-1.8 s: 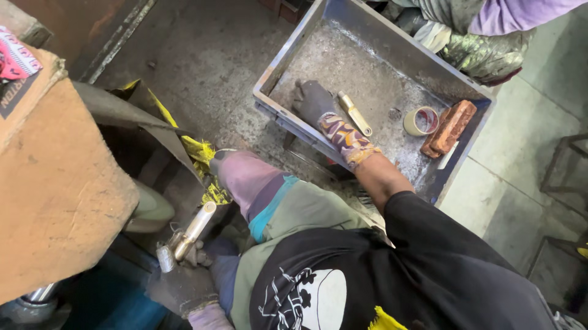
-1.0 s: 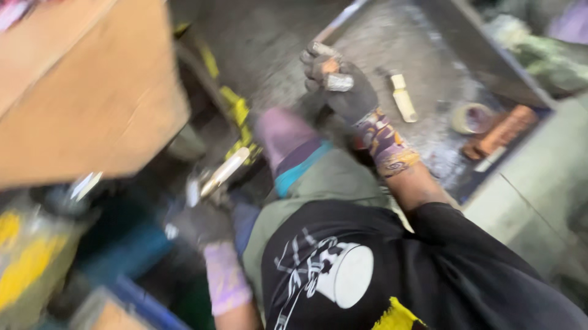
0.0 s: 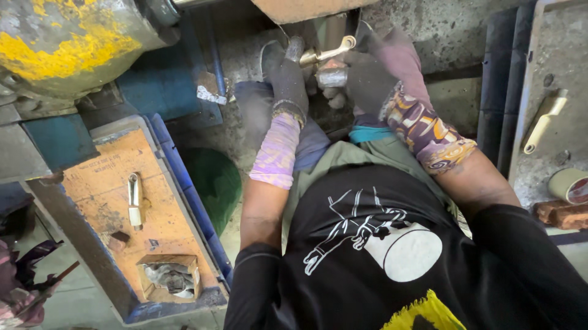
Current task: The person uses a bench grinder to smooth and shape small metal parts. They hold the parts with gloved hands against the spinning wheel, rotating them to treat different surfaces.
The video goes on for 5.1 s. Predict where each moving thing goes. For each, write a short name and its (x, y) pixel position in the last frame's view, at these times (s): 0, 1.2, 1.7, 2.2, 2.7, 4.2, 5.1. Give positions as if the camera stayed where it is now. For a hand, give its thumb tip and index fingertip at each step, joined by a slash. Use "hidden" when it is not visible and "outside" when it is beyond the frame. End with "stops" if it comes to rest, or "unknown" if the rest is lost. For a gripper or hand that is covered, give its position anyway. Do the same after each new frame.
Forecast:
brass clevis fork part: (327, 52) (318, 65) (312, 83) (309, 60) (310, 60) (313, 62) (304, 57)
small orange polishing compound piece: (334, 65) (529, 11) hidden hidden hidden hidden hidden
left hand: (296, 39)/(293, 49) (279, 55)/(295, 57) (287, 85)/(284, 67) (265, 54)/(286, 59) (264, 47)/(289, 62) (270, 46)/(291, 64) (266, 58)/(291, 63)
right hand: (336, 63)/(324, 70) (503, 5)/outside (543, 31)/(559, 15) (330, 64)/(338, 47) (327, 67)/(330, 59) (364, 36)/(336, 66) (362, 54)/(375, 38)

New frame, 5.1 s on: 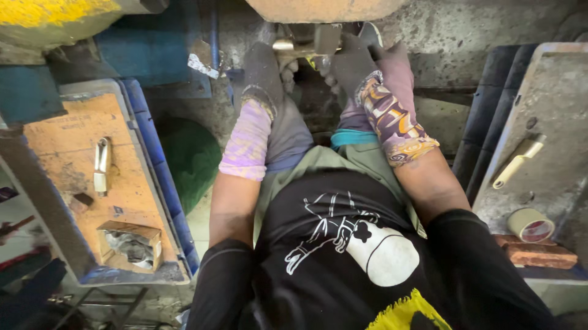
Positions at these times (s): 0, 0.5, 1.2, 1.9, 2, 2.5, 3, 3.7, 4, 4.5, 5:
brass clevis fork part: (305, 48) (303, 44) (321, 57) (321, 54) (324, 53) (323, 47) (310, 57) (303, 51) (297, 47) (306, 47) (316, 46)
left hand: (266, 39)/(291, 51) (266, 26)/(283, 44) (283, 28)/(300, 47) (280, 26)/(296, 41) (281, 29)/(299, 46) (284, 30)/(302, 42) (271, 43)/(280, 43) (265, 47)/(280, 55) (259, 39)/(273, 44) (271, 42)/(284, 33) (275, 19)/(289, 36)
right hand: (364, 58)/(380, 43) (361, 52)/(381, 47) (328, 67)/(339, 58) (340, 80)/(342, 67) (340, 68)/(339, 66) (354, 53)/(350, 58) (334, 56)/(327, 53) (362, 49)/(377, 49) (361, 46)/(377, 40) (365, 46)/(379, 40) (340, 55)/(347, 49)

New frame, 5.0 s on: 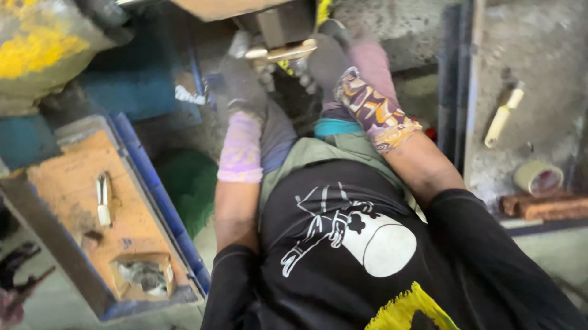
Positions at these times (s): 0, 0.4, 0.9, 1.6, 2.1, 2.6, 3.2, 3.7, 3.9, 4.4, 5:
brass clevis fork part: (283, 52) (266, 82) (267, 74) (273, 72) (292, 65) (299, 59) (304, 56) (298, 60) (300, 66) (309, 81) (295, 87)
small orange polishing compound piece: hidden hidden hidden (494, 28) (343, 56) (312, 60) (319, 53) hidden hidden hidden hidden
left hand: (238, 36)/(256, 48) (236, 69)/(244, 56) (223, 66)/(239, 59) (251, 80)/(240, 55) (253, 54)/(265, 49) (265, 58)/(274, 49) (273, 46)/(279, 45) (254, 63)/(267, 51) (259, 67)/(271, 58) (292, 92)/(291, 73) (255, 131)/(229, 104)
right hand: (307, 55)/(314, 48) (441, 33)/(455, 17) (472, 36)/(481, 31) (533, 22)/(504, 23) (346, 58)/(330, 50) (335, 47)/(305, 72) (337, 48)/(310, 58) (525, 17)/(518, 20) (508, 40)/(509, 45) (307, 124)/(303, 107) (333, 98)/(316, 92)

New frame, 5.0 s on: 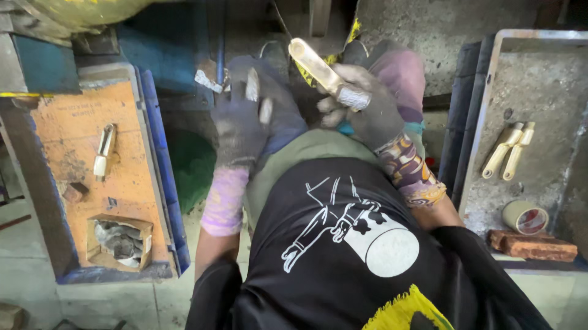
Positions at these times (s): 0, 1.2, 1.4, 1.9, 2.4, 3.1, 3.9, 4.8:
brass clevis fork part: (317, 67) (328, 50) (330, 52) (320, 54) (319, 51) (321, 47) (309, 48) (314, 47)
left hand: (271, 101)/(253, 68) (294, 33)/(302, 53) (294, 39)/(306, 52) (288, 39)/(294, 52) (285, 37)/(289, 52) (288, 34)/(299, 41) (273, 40)/(285, 41) (287, 40)/(290, 47)
right hand: (350, 83)/(334, 76) (359, 54)/(354, 43) (369, 51)/(363, 44) (348, 63)/(356, 53) (353, 52)/(351, 51) (360, 56)/(364, 49) (361, 46)/(368, 45) (346, 25)/(334, 33)

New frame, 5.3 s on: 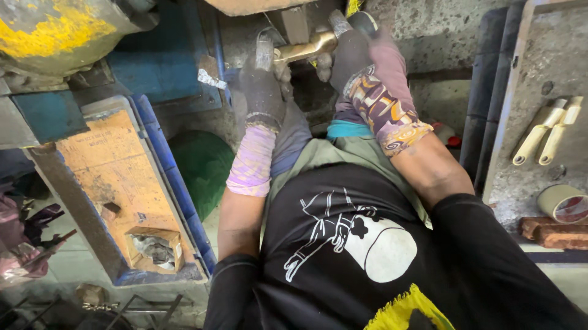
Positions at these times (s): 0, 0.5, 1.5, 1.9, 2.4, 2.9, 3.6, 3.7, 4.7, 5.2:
brass clevis fork part: (305, 49) (307, 45) (305, 43) (311, 52) (330, 49) (328, 50) (325, 50) (327, 50) (332, 47) (344, 42)
left hand: (267, 54)/(274, 54) (266, 40)/(278, 51) (265, 40)/(277, 45) (267, 48)/(282, 56) (287, 37)/(303, 49) (285, 35)/(298, 49) (280, 38)/(295, 47) (286, 38)/(298, 49) (293, 32)/(305, 44) (299, 30)/(311, 47)
right hand: (352, 9)/(336, 21) (366, 30)/(374, 33) (368, 31)/(374, 32) (354, 29)/(345, 32) (375, 31)/(361, 35) (381, 29)/(353, 54) (397, 32)/(356, 50) (391, 30)/(349, 60) (406, 27)/(351, 50) (375, 38)/(364, 35)

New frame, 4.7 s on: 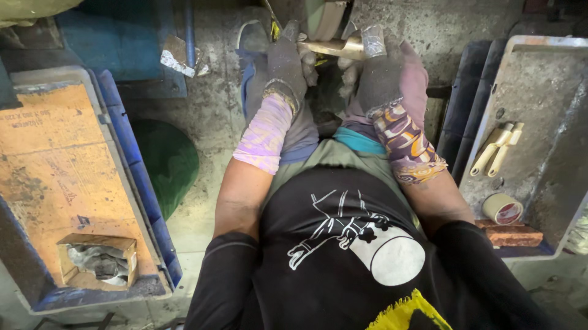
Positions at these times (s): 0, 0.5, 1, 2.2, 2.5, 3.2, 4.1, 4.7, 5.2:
brass clevis fork part: (332, 47) (340, 44) (318, 43) (314, 44) (318, 41) (304, 39) (320, 44) (315, 92) (309, 125)
left hand: (292, 23)/(302, 37) (297, 22)/(306, 43) (276, 28)/(289, 48) (268, 37)/(280, 47) (274, 27)/(286, 37) (264, 38)/(277, 37) (281, 19)/(294, 39) (258, 53)/(279, 44) (245, 77)/(255, 58)
right hand: (406, 42)/(352, 53) (372, 47)/(359, 42) (362, 65)/(375, 42) (356, 66)/(371, 46) (359, 58)/(371, 45) (364, 63)/(366, 41) (371, 44)/(369, 39) (373, 119)/(346, 93) (339, 189)/(341, 136)

